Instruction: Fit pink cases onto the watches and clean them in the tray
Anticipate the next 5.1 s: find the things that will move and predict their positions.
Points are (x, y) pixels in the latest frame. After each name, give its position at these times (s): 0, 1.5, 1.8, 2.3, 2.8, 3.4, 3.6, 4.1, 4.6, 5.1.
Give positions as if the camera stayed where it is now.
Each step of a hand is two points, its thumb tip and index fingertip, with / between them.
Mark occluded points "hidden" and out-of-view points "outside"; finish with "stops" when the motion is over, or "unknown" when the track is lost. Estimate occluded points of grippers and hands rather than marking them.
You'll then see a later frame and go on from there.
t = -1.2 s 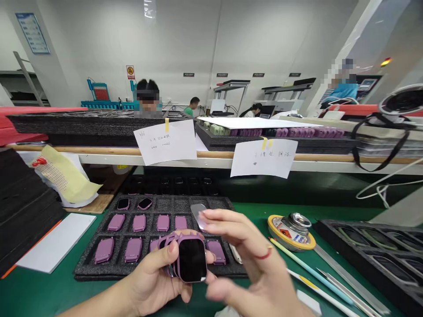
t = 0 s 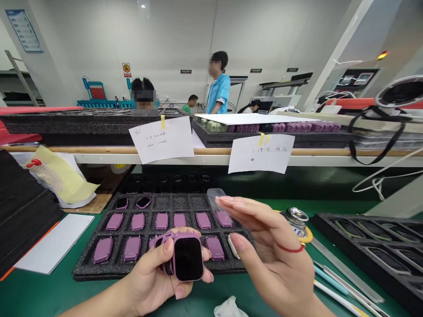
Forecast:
pink smartwatch: (188, 258) (191, 256) (191, 260) (189, 261) (205, 215) hidden hidden hidden (194, 229) (194, 229)
pink smartwatch: hidden hidden hidden hidden (167, 229) (184, 251) (187, 257) (188, 255) (186, 261) (186, 261)
clear screen film: (216, 199) (189, 260) hidden hidden hidden hidden hidden hidden hidden hidden
clear screen film: hidden hidden hidden hidden hidden hidden hidden (189, 248) (215, 198) (186, 262)
left hand: (174, 236)/(198, 234) (177, 239)/(195, 234) (188, 244)/(196, 239) (176, 230)/(206, 258) (169, 215)/(172, 216) (179, 221)/(193, 243) (183, 226)/(196, 254) (182, 225)/(196, 248) (183, 228)/(202, 248) (181, 227)/(198, 246)
right hand: (236, 236)/(233, 208) (211, 287)/(186, 278) (183, 280)/(181, 231) (187, 277)/(188, 231) (203, 223)/(202, 209) (187, 267)/(194, 261) (191, 260)/(197, 259) (194, 247)/(201, 253) (234, 217)/(236, 211) (209, 285)/(188, 285)

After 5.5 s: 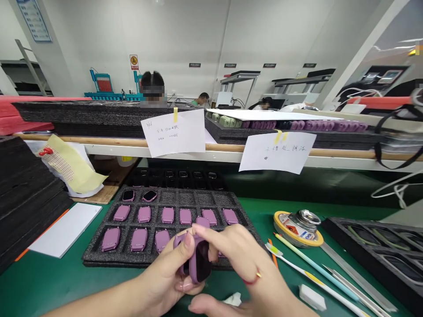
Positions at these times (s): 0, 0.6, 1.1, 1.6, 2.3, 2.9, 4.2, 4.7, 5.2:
pink smartwatch: (200, 260) (210, 238) (208, 220) (208, 220) (208, 220) (208, 220) hidden hidden hidden
pink smartwatch: hidden hidden (190, 233) (201, 248) (205, 254) (203, 254) (206, 220) stops
pink smartwatch: hidden hidden (174, 244) (182, 256) (183, 262) (182, 263) (202, 295) (199, 249) (202, 254)
clear screen film: hidden hidden hidden hidden (227, 209) (200, 258) hidden hidden hidden
left hand: (195, 231)/(206, 252) (192, 221)/(198, 232) (182, 208)/(198, 222) (193, 219)/(203, 244) (195, 219)/(218, 242) (189, 220)/(207, 243) (215, 232)/(218, 301) (197, 217)/(212, 231) (198, 218)/(218, 246)
right hand: (191, 288)/(193, 240) (210, 246)/(204, 215) (208, 223)/(206, 203) (200, 260)/(207, 262) (237, 226)/(236, 227) (217, 288)/(197, 284) (206, 223)/(204, 207) (200, 261)/(205, 264) (246, 225)/(250, 217)

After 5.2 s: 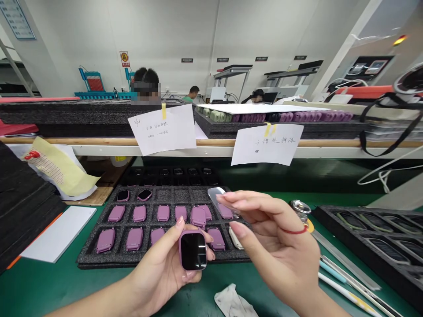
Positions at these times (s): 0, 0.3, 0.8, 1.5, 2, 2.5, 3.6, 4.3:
pink smartwatch: (193, 250) (192, 252) (191, 256) (199, 232) (199, 215) hidden hidden hidden
clear screen film: (218, 197) (206, 232) hidden hidden hidden hidden hidden hidden
left hand: (188, 215)/(210, 241) (188, 219)/(202, 239) (187, 223)/(199, 244) (186, 214)/(193, 235) (200, 236)/(191, 253) (206, 280)/(196, 279) (202, 276)/(193, 276) (200, 273)/(193, 276)
right hand: (234, 219)/(237, 211) (220, 241)/(214, 244) (187, 283)/(187, 243) (202, 243)/(194, 213) (200, 228)/(189, 201) (177, 212)/(181, 208) (200, 189)/(200, 185) (199, 191)/(199, 185)

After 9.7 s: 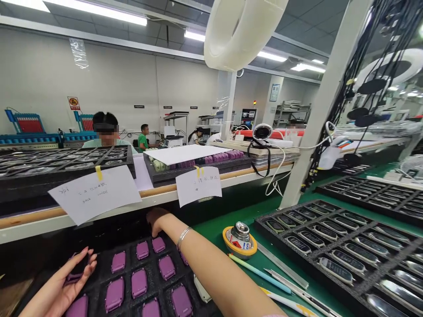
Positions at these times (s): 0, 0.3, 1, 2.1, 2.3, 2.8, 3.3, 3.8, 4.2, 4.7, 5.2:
right hand: (147, 231)/(148, 225) (146, 231)/(148, 221) outside outside/(132, 305) outside/(134, 303) outside/(133, 306) outside/(132, 311) outside outside outside/(133, 291) outside/(141, 288)

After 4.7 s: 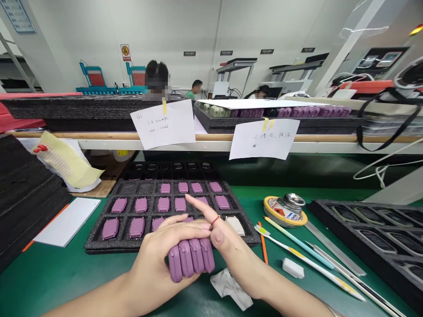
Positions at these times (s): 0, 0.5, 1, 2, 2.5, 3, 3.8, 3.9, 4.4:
stack of pink smartwatches: (191, 258) (201, 252) (199, 251) (194, 254) (189, 253) (189, 262) (192, 261) (191, 261) (191, 249)
left hand: (207, 262)/(211, 236) (221, 310)/(184, 197) (220, 290)/(208, 233) (211, 256)/(204, 230) (214, 279)/(203, 231) (202, 271)/(205, 240) (208, 281)/(192, 224) (207, 278)/(191, 221) (199, 261)/(194, 212)
right hand: (210, 236)/(185, 196) (179, 281)/(199, 189) (184, 274)/(195, 196) (186, 268)/(188, 201) (182, 277)/(188, 215) (224, 214)/(199, 189) (183, 280)/(182, 227) (183, 278)/(180, 237) (205, 271)/(204, 229)

